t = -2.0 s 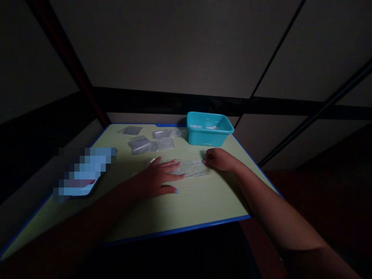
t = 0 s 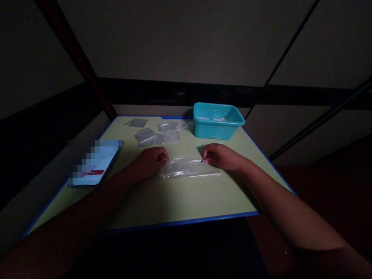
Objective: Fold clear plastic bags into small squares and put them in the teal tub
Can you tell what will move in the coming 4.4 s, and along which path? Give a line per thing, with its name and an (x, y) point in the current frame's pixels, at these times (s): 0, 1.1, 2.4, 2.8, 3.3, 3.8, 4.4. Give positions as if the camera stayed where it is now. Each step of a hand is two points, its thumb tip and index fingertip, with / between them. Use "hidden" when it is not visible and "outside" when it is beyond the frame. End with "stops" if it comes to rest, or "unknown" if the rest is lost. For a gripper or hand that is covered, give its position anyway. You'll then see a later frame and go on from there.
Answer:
left hand: (167, 162)/(166, 161) (167, 156)/(165, 158) (193, 196)/(200, 169) (191, 197)/(197, 169) (175, 174)/(174, 154) (191, 198)/(194, 170) (186, 203)/(184, 168)
right hand: (205, 160)/(206, 160) (205, 157)/(208, 159) (205, 156)/(207, 158) (195, 163)/(192, 146) (194, 169)/(189, 151) (192, 170)/(188, 152) (199, 167)/(196, 149)

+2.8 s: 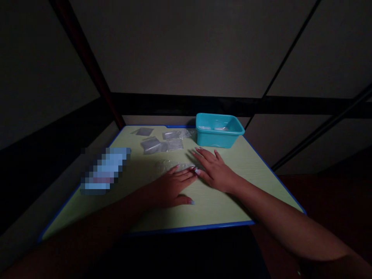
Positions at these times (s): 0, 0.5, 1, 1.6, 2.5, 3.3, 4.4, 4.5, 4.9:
clear plastic bag: (188, 168) (185, 172) (187, 169) (188, 172) (187, 170) (187, 171) (182, 173) stops
left hand: (194, 204)/(199, 177) (178, 181)/(177, 162) (193, 205)/(196, 177) (189, 210)/(187, 175) (190, 198)/(197, 180) (187, 203)/(196, 181) (168, 168)/(166, 166) (167, 169)/(166, 165) (167, 168)/(163, 168)
right hand: (198, 170)/(194, 154) (196, 176)/(191, 159) (194, 177)/(190, 160) (201, 174)/(199, 157) (197, 187)/(190, 164) (201, 217)/(203, 178) (193, 184)/(186, 164) stops

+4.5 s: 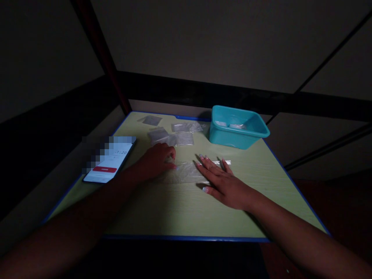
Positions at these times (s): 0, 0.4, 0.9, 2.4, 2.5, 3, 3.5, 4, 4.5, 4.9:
left hand: (175, 165)/(174, 161) (175, 165)/(171, 164) (175, 165)/(171, 164) (179, 165)/(177, 163) (179, 165)/(177, 165) (176, 161)/(172, 164) (173, 158)/(167, 156) (206, 195)/(203, 166) (192, 181)/(185, 158) (185, 177)/(177, 156)

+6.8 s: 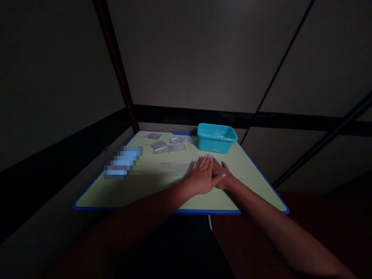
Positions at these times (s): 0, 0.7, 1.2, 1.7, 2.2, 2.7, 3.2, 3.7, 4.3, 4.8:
left hand: (220, 174)/(211, 160) (173, 168)/(169, 158) (184, 159)/(185, 148) (186, 171)/(186, 158) (186, 174)/(189, 159) (187, 170)/(188, 170) (186, 173)/(187, 172) stops
right hand: (206, 175)/(204, 160) (202, 170)/(206, 157) (191, 167)/(192, 153) (187, 169)/(188, 155) (206, 166)/(203, 155) (207, 160)/(209, 158) (207, 162)/(210, 158) (206, 165)/(210, 163) stops

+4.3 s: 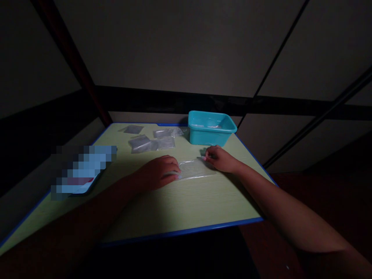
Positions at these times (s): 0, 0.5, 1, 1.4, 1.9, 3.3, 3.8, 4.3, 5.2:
clear plastic bag: (186, 170) (186, 170) (187, 170) (187, 168) (186, 169) (193, 165) stops
left hand: (178, 176)/(180, 176) (178, 177)/(181, 176) (178, 177)/(181, 176) (178, 177)/(181, 175) (176, 177)/(178, 175) (184, 181)/(191, 175) (186, 183)/(192, 173) (186, 184)/(193, 173) (189, 186)/(194, 175)
right hand: (203, 158)/(207, 161) (203, 160)/(207, 162) (201, 164)/(208, 165) (200, 159)/(207, 161) (201, 159)/(207, 162) (206, 152)/(208, 150) (214, 134)/(204, 144) (198, 156)/(199, 149) (209, 142)/(196, 144)

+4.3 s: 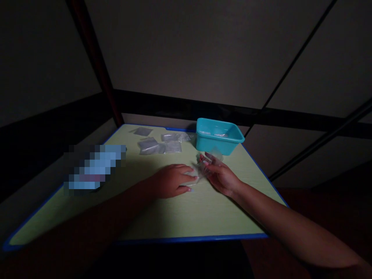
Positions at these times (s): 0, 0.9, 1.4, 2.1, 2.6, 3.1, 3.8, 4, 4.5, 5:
clear plastic bag: (199, 170) (199, 170) (200, 171) (196, 175) (186, 174) (181, 176) (179, 180) (178, 180) (174, 182) (174, 181)
left hand: (190, 190)/(197, 179) (193, 192)/(199, 181) (194, 192)/(200, 185) (186, 153)/(196, 168) (184, 151)/(193, 163) (181, 169)/(180, 159) (171, 174)/(175, 163) (170, 174)/(175, 166) (167, 175)/(173, 164) (174, 167)/(174, 152)
right hand: (204, 162)/(205, 155) (216, 150)/(204, 150) (217, 150)/(204, 150) (209, 159)/(194, 150) (181, 198)/(188, 156) (189, 195)/(194, 157) (189, 194)/(186, 166) (188, 194)/(186, 167) (190, 205)/(179, 178) (190, 205)/(180, 180)

